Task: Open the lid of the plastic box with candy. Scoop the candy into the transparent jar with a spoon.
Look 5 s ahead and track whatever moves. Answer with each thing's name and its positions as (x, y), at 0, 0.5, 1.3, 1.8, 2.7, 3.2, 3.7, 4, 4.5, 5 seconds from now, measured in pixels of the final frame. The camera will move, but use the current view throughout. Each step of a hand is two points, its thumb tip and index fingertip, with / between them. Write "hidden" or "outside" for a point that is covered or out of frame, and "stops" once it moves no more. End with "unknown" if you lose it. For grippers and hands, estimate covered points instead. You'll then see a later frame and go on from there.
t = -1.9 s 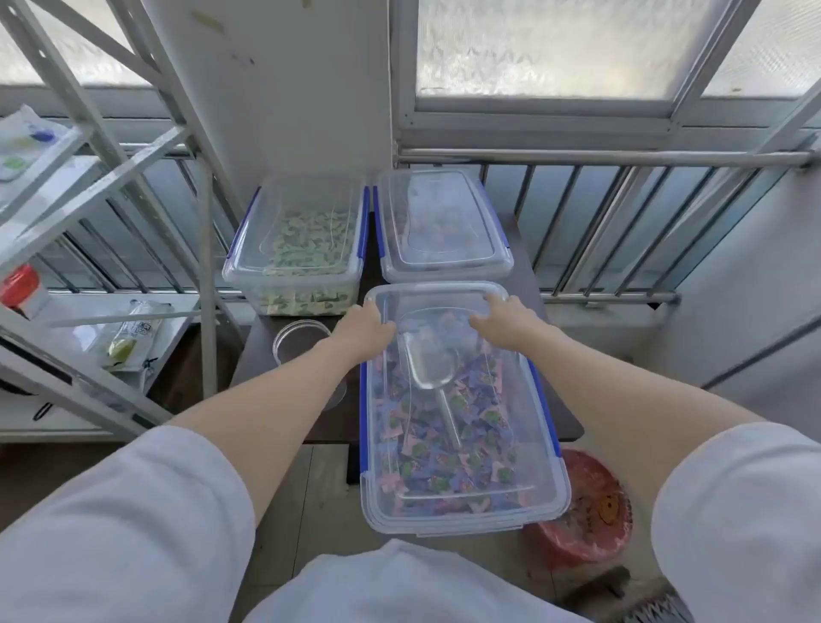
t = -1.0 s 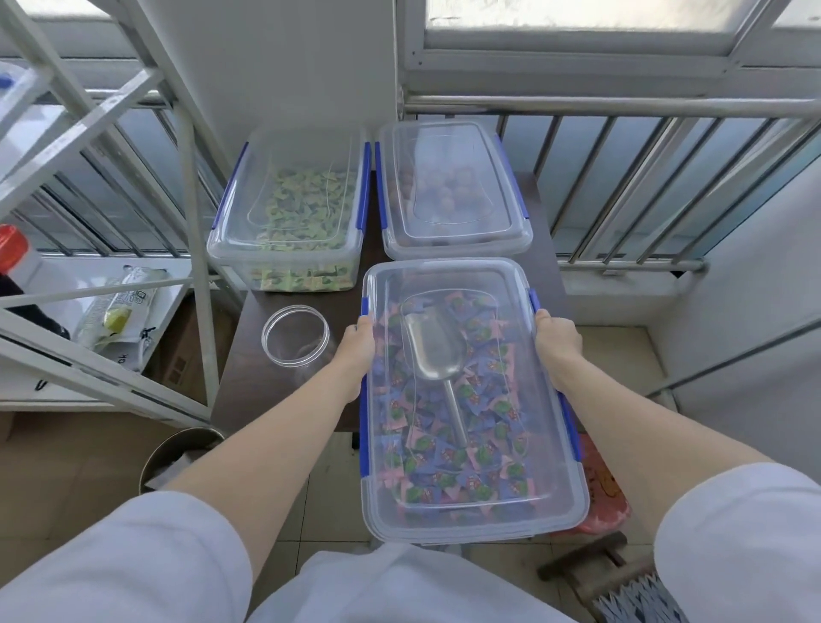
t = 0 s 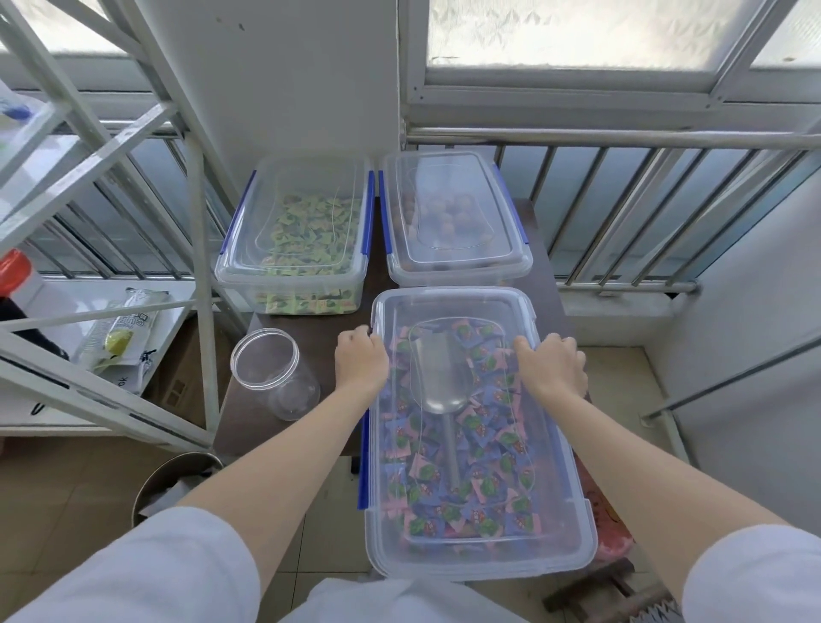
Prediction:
clear plastic box lid: (470, 424) (469, 411) (470, 349) (435, 212) (438, 228) stops
transparent plastic jar: (276, 374) (276, 374) (276, 374) (276, 374) (311, 325) (369, 288) (341, 330) (334, 337) (336, 345) (344, 351)
metal scoop: (444, 385) (444, 385) (444, 385) (444, 385) (444, 385) (444, 385) (441, 383) (432, 369) (474, 422) (425, 362)
left hand: (366, 331)/(367, 333) (383, 326)/(374, 342) (364, 263)/(367, 287) (308, 262)/(302, 255) (351, 321)/(332, 253) (398, 330)/(354, 225) (365, 360)/(336, 289) (359, 368)/(325, 297) (360, 373)/(329, 306) (368, 380)/(340, 322)
right hand: (525, 337)/(543, 346) (542, 330)/(546, 349) (550, 313)/(529, 323) (500, 257)/(496, 237) (339, 269)/(353, 256) (416, 289)/(400, 279) (439, 425)/(466, 427) (456, 414)/(461, 418) (504, 421)/(512, 436) (445, 385)/(444, 390)

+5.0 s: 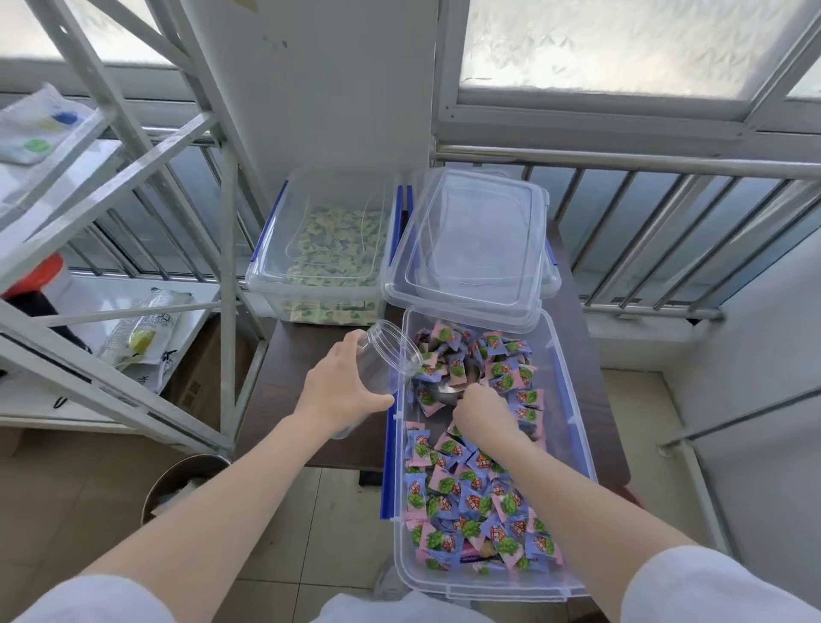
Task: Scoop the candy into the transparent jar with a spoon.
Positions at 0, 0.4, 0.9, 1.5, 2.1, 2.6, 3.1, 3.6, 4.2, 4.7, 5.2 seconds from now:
metal scoop: (449, 379) (458, 375) (502, 383) (465, 328) (466, 320) (466, 319) (476, 316) (507, 387) (449, 372) (456, 374) (482, 370)
portion of pink and blue wrapped candies: (445, 353) (449, 352) (481, 361) (434, 337) (417, 344) (402, 350) (381, 371) (376, 373) (375, 373) (373, 375) (376, 369)
left hand: (394, 395)/(368, 335) (392, 399)/(371, 333) (385, 398)/(377, 323) (400, 398)/(401, 322) (400, 395)/(399, 322) (399, 396)/(399, 323) (399, 397)/(394, 325) (398, 389)/(384, 324) stops
right hand: (469, 404)/(467, 409) (478, 396)/(480, 403) (527, 420)/(536, 435) (514, 325)/(539, 320) (513, 310)/(536, 306) (520, 310)/(543, 304) (535, 308)/(554, 317) (570, 391)/(575, 407) (477, 394)/(471, 401) (485, 400)/(479, 404) (511, 398)/(517, 404)

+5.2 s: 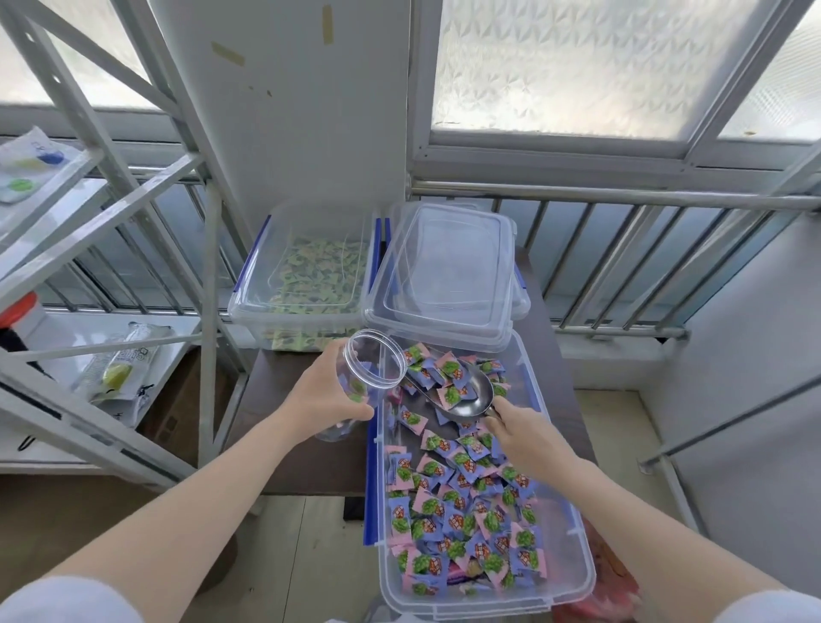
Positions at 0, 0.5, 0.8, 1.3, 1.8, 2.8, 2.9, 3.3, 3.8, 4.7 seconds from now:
transparent plastic jar: (362, 379) (376, 369) (371, 371) (363, 375) (366, 375) (365, 373) (365, 373) (362, 376) (372, 375) (364, 376)
metal scoop: (459, 389) (484, 344) (431, 341) (428, 334) (508, 390) (449, 385) (448, 385) (448, 388) (490, 387) (429, 337)
portion of pink and blue wrapped candies: (357, 390) (368, 383) (366, 383) (359, 386) (362, 389) (362, 376) (362, 375) (358, 379) (371, 376) (369, 367)
left hand: (370, 412)/(364, 346) (379, 405)/(380, 337) (378, 408)/(379, 338) (375, 409)/(369, 342) (378, 406)/(364, 348) (374, 403)/(364, 342) (375, 403)/(362, 342) (374, 406)/(361, 343) (378, 409)/(370, 342) (373, 416)/(369, 346)
right hand: (488, 415)/(494, 421) (534, 358)/(539, 366) (475, 317)/(498, 321) (476, 316)/(501, 324) (551, 390)/(562, 403) (479, 403)/(479, 410) (476, 399)/(478, 407) (473, 404)/(481, 416) (528, 408)/(544, 421) (470, 312)/(493, 318)

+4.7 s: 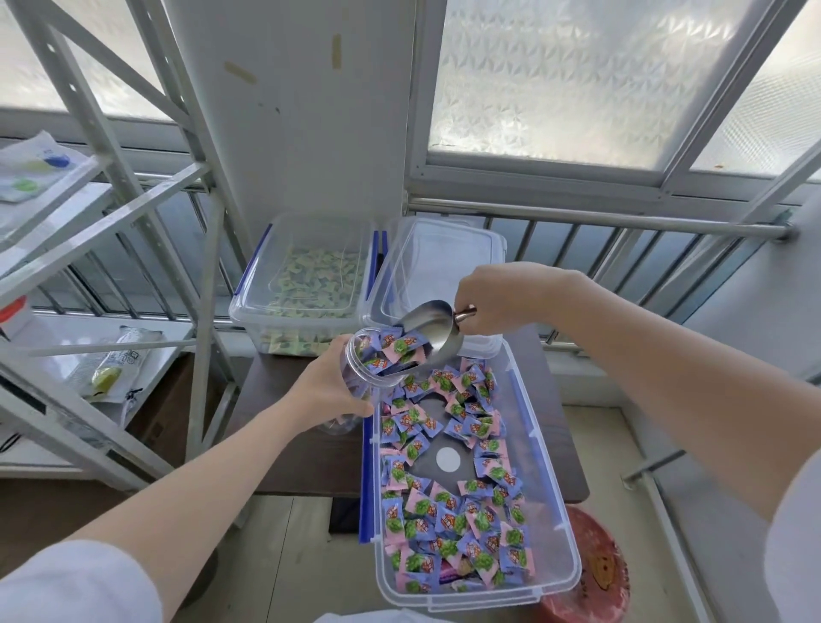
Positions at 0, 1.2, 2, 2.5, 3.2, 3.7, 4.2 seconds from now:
transparent plastic jar: (362, 375) (361, 375) (361, 376) (356, 379) (355, 383) (364, 374) (377, 350)
metal scoop: (426, 337) (476, 395) (446, 423) (433, 397) (448, 388) (478, 376) (474, 310)
portion of pink and blue wrapped candies: (367, 367) (366, 367) (365, 370) (360, 373) (360, 374) (370, 367) (383, 341)
left hand: (369, 414)/(367, 347) (371, 406)/(360, 348) (373, 409)/(359, 349) (366, 412)/(356, 352) (364, 414)/(357, 353) (374, 407)/(366, 347) (383, 385)/(376, 322)
right hand: (465, 315)/(486, 321) (520, 393)/(531, 405) (481, 433)/(488, 443) (464, 423)/(464, 422) (469, 407)/(481, 415) (511, 396)/(522, 406) (517, 322)/(531, 337)

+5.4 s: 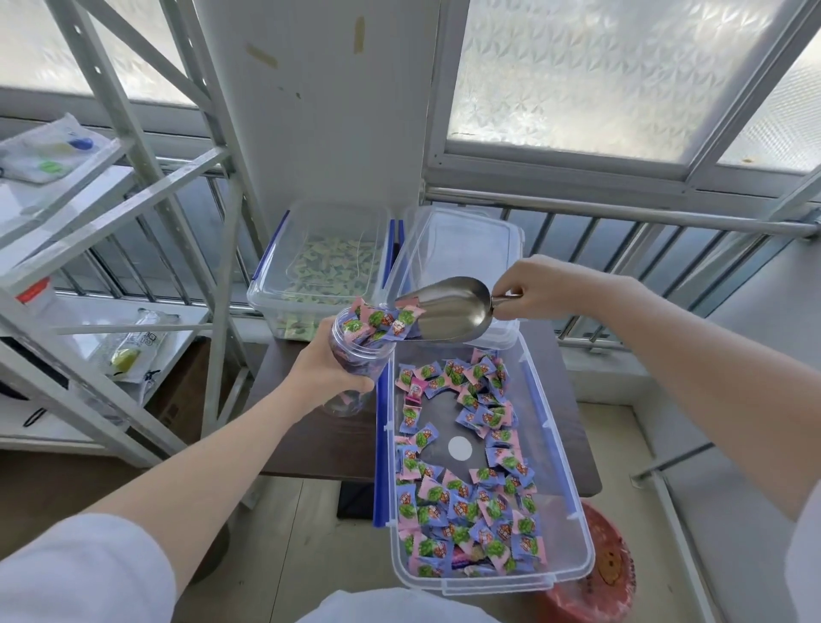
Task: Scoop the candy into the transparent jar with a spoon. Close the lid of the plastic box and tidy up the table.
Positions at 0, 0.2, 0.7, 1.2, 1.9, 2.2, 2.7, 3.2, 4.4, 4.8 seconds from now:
clear plastic box lid: (459, 266) (459, 266) (459, 266) (459, 266) (459, 266) (459, 266) (459, 266) (461, 265) (507, 236) (510, 271)
transparent plastic jar: (357, 356) (361, 356) (377, 347) (375, 346) (344, 370) (348, 370) (356, 361) (357, 371) stops
metal scoop: (450, 310) (450, 317) (484, 312) (483, 284) (464, 389) (457, 397) (444, 408) stops
portion of pink and blue wrapped candies: (363, 338) (366, 339) (382, 332) (380, 332) (347, 354) (350, 355) (357, 348) (362, 362) stops
left hand: (373, 387)/(355, 325) (375, 385)/(359, 324) (383, 380)/(366, 320) (386, 374)/(361, 315) (360, 396)/(327, 350) (359, 398)/(330, 354) (364, 403)/(329, 353) (303, 396)/(303, 344) (410, 216)/(389, 215) (431, 256)/(428, 242)
right hand: (495, 306)/(523, 311) (494, 322)/(520, 330) (529, 331)/(559, 341) (527, 305)/(547, 320) (502, 403)/(524, 415) (485, 411)/(495, 424) (476, 427)/(477, 430) (492, 331)/(496, 333) (576, 278)/(589, 290) (603, 261)/(580, 270)

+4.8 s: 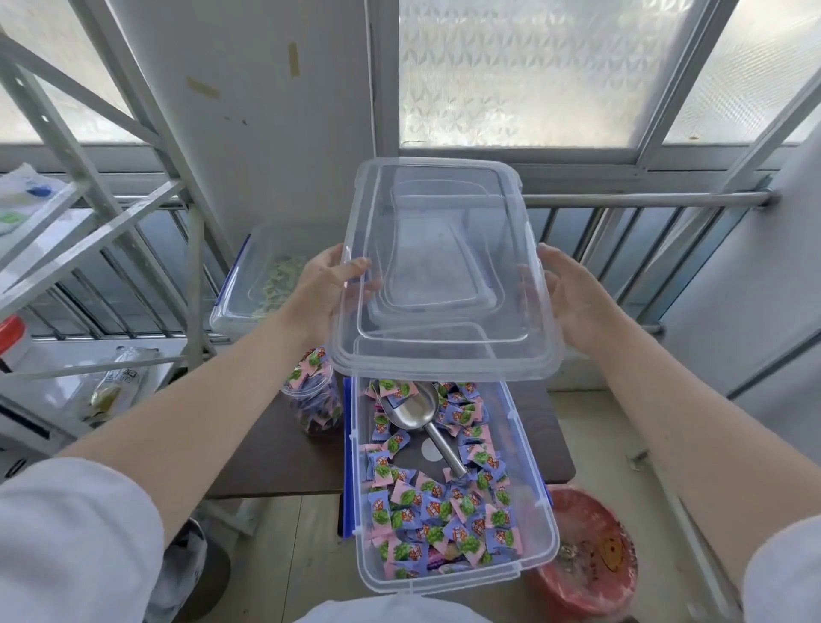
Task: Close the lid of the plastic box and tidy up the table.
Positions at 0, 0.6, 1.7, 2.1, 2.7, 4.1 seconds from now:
clear plastic box lid: (444, 270) (444, 419) (441, 441) stops
left hand: (368, 264)/(367, 251) (365, 372)/(363, 385) (366, 400)/(355, 421) (367, 400)/(358, 395) (379, 401)/(349, 405) (378, 357)/(362, 336)
right hand: (530, 250)/(511, 261) (503, 369)/(511, 383) (499, 399)/(516, 400) (496, 401)/(513, 398) (478, 397)/(503, 397) (487, 364)/(505, 338)

